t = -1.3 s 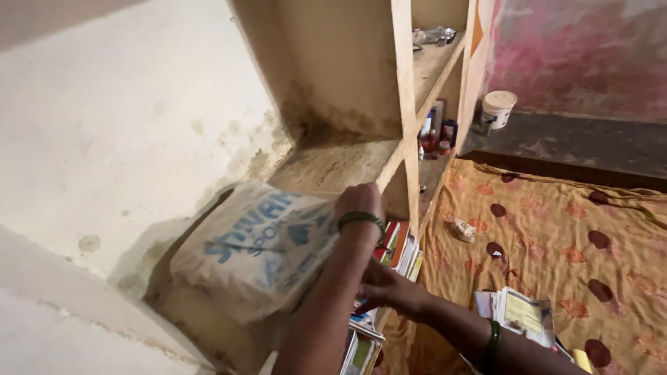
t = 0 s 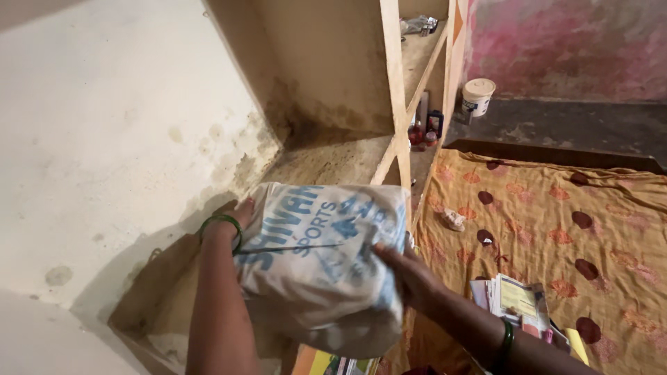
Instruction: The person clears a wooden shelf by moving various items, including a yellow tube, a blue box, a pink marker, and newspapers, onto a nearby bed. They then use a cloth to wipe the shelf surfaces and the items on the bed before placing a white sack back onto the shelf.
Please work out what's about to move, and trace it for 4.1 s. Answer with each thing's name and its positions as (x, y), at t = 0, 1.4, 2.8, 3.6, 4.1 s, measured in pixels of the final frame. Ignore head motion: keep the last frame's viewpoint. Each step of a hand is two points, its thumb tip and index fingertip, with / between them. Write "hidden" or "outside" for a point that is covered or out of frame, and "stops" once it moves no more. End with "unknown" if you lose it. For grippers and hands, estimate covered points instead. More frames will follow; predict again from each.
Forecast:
white sack with blue lettering: (321, 260) (659, 346) outside outside outside
left hand: (250, 199)/(235, 201) (622, 236)/(580, 215) (583, 345)/(574, 339) outside outside
right hand: (379, 246)/(378, 235) outside outside outside outside

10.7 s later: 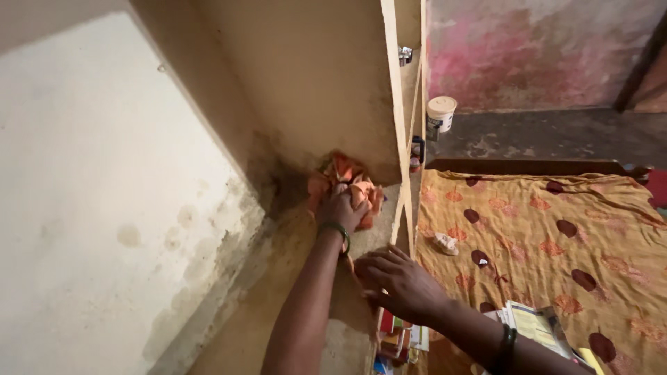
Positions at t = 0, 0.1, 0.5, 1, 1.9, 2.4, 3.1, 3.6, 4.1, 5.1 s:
orange cloth with strings: (345, 187) (337, 183) (294, 199) outside (267, 138) outside outside outside (246, 112) (291, 226)
left hand: (367, 202)/(355, 191) (360, 195)/(347, 187) (303, 201)/(290, 172) (213, 7)/outside (264, 138)/(270, 125) outside outside (215, 27)/(181, 0) (285, 137)/(262, 115) (311, 222)/(292, 205)
right hand: (363, 299)/(353, 267) (365, 302)/(354, 267) (364, 295)/(353, 271) (360, 301)/(350, 276) (350, 295)/(340, 271) (349, 301)/(338, 278) (355, 300)/(341, 277) (351, 302)/(335, 279) (352, 293)/(334, 265) (349, 288)/(334, 264)

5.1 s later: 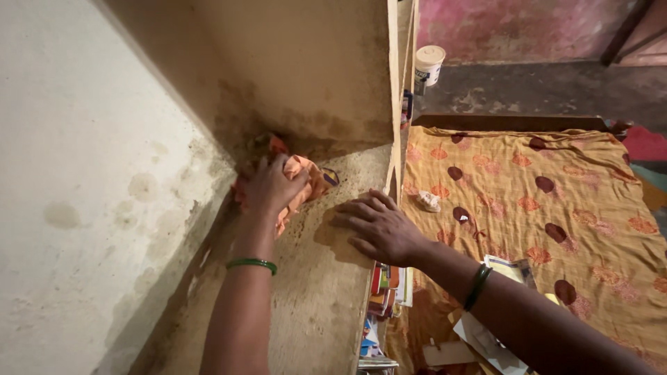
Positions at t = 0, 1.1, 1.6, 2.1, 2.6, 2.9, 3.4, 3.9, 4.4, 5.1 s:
orange cloth with strings: (287, 179) (65, 62) (218, 171) (139, 141) outside (227, 110) outside (338, 107) (303, 126) (356, 158)
left hand: (308, 175)/(287, 157) (101, 74)/(88, 54) (231, 189)/(242, 163) (162, 169)/(144, 142) (92, 12)/outside (256, 120)/(251, 101) outside (357, 132)/(366, 100) (337, 138)/(332, 117) (360, 167)/(353, 151)
right hand: (350, 242)/(334, 217) (356, 248)/(336, 225) (358, 238)/(342, 218) (355, 241)/(337, 219) (354, 238)/(336, 216) (354, 237)/(337, 215) (361, 238)/(340, 215) (365, 232)/(342, 213) (359, 237)/(336, 216) (362, 238)/(342, 217)

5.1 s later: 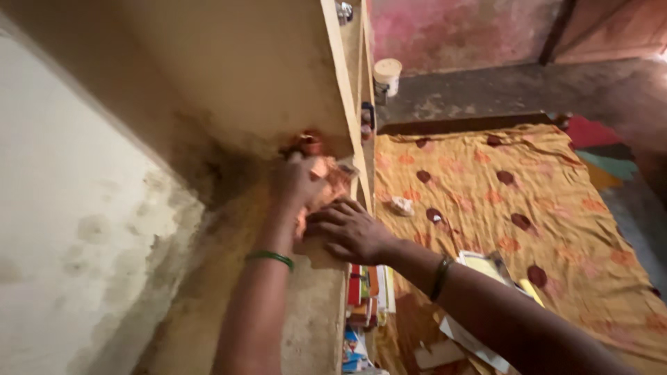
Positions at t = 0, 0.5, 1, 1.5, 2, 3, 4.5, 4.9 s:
orange cloth with strings: (318, 172) (249, 198) (261, 219) (201, 230) (261, 174) (199, 257) (237, 197) (215, 230)
left hand: (322, 180)/(315, 165) (259, 201)/(245, 191) (272, 230)/(259, 219) (217, 243)/(207, 243) (278, 179)/(263, 170) (213, 265)/(190, 255) (237, 199)/(224, 208) (223, 231)/(211, 238)
right hand: (328, 249)/(307, 231) (320, 246)/(298, 228) (302, 244)/(293, 217) (300, 258)/(291, 218) (309, 273)/(307, 212) (305, 268)/(302, 220) (308, 300)/(296, 251) (300, 287)/(290, 239)

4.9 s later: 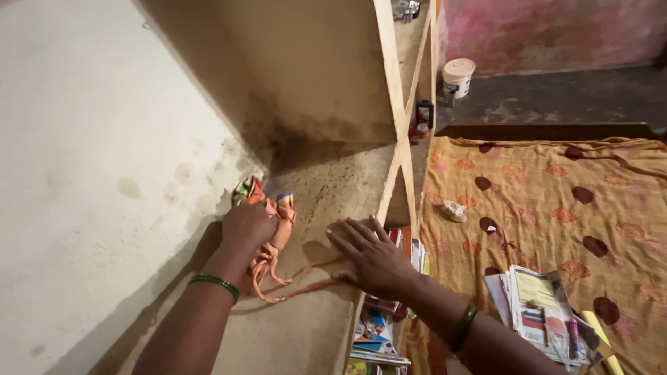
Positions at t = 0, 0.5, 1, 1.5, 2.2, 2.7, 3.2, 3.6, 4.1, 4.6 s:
orange cloth with strings: (266, 214) (274, 197) (298, 163) (305, 163) (243, 253) (201, 319) (233, 204) (274, 237) (292, 193) (291, 156)
left hand: (272, 215)/(262, 220) (270, 191)/(258, 188) (319, 156)/(312, 154) (315, 153)/(309, 145) (257, 240)/(239, 247) (210, 302)/(199, 310) (228, 191)/(197, 194) (280, 250)/(245, 234) (307, 206)/(296, 185) (300, 165)/(289, 169)
right hand: (332, 277)/(330, 231) (332, 279)/(325, 232) (325, 281)/(317, 245) (333, 274)/(321, 239) (332, 283)/(331, 235) (339, 303)/(344, 249) (321, 308)/(320, 253) (326, 287)/(322, 248) (317, 298)/(315, 249) (327, 284)/(316, 255)

